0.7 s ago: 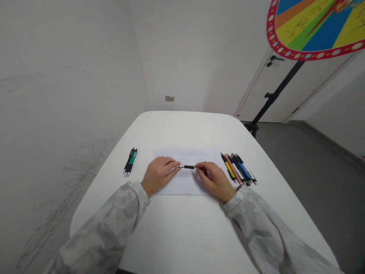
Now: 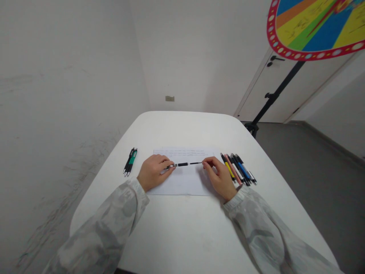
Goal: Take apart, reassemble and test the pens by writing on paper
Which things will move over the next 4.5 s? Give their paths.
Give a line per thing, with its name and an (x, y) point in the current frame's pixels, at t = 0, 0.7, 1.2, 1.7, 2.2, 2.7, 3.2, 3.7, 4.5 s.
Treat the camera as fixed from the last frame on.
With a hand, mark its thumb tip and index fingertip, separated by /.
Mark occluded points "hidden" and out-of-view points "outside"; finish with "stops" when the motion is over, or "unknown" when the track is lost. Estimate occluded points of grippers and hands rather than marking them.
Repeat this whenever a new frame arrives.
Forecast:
black pen barrel: (174, 166) (164, 171) (169, 160) stops
thin ink refill: (192, 164) (190, 167) (187, 168) (181, 167) (180, 170) (186, 172) (189, 173) (187, 172) (184, 170)
left hand: (174, 167)/(174, 165) (167, 167)/(160, 173) (179, 175)/(173, 173) (175, 172)/(171, 175) (177, 175)/(174, 175) (176, 180)/(183, 179) (182, 184)/(188, 183) (183, 182)/(187, 181) (184, 182)/(185, 180)
right hand: (204, 163)/(203, 165) (203, 165)/(201, 167) (200, 166)/(199, 168) (200, 165)/(199, 166) (194, 171)/(192, 172) (195, 170)/(191, 169) (196, 169)/(194, 170) (193, 172)/(191, 174) (197, 167)/(195, 163)

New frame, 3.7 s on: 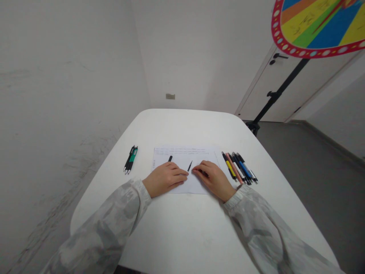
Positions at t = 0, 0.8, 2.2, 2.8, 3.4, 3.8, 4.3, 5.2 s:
left hand: (184, 182)/(187, 180) (185, 181)/(186, 179) (182, 179)/(185, 177) (167, 158)/(164, 163) (167, 158)/(165, 163) (168, 158)/(165, 163) (167, 159)/(166, 160) (167, 159)/(166, 159)
right hand: (194, 171)/(192, 173) (198, 166)/(196, 162) (204, 171)/(201, 167) (207, 170)/(205, 166) (198, 175)/(196, 174) (197, 173)/(195, 173) (205, 167)/(200, 167) (210, 168)/(207, 166)

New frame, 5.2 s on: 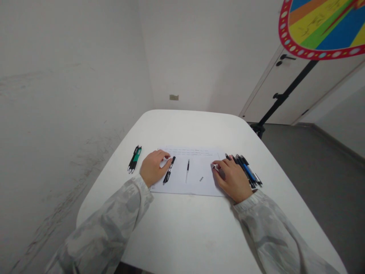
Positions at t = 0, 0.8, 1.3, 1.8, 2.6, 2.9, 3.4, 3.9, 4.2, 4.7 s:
silver pen tip cone: (213, 165) (205, 168) (204, 169) (205, 171) (205, 171) hidden hidden hidden hidden hidden
left hand: (171, 159)/(170, 159) (171, 159)/(170, 159) (171, 160)/(170, 159) (170, 160)/(170, 151) (176, 168)/(175, 152) (187, 191)/(188, 161) (189, 177)/(188, 173) (189, 172)/(183, 172) (186, 170)/(182, 168) (180, 167)/(180, 168)
right hand: (214, 169)/(212, 167) (208, 170)/(206, 170) (207, 172)/(205, 168) (204, 178)/(208, 156) (201, 181)/(199, 165) (203, 181)/(198, 175) (202, 179)/(200, 180) (201, 179)/(201, 180) (197, 178)/(197, 178) (205, 169)/(204, 168)

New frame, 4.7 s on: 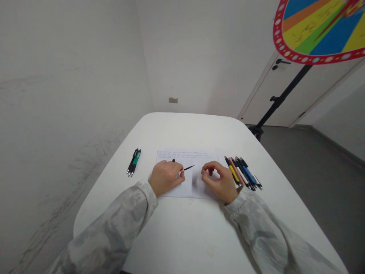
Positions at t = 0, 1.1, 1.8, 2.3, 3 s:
right hand: (205, 172)/(204, 172) (204, 170)/(204, 171) (203, 171)/(202, 171) (199, 173)/(199, 172) (198, 174)/(196, 172)

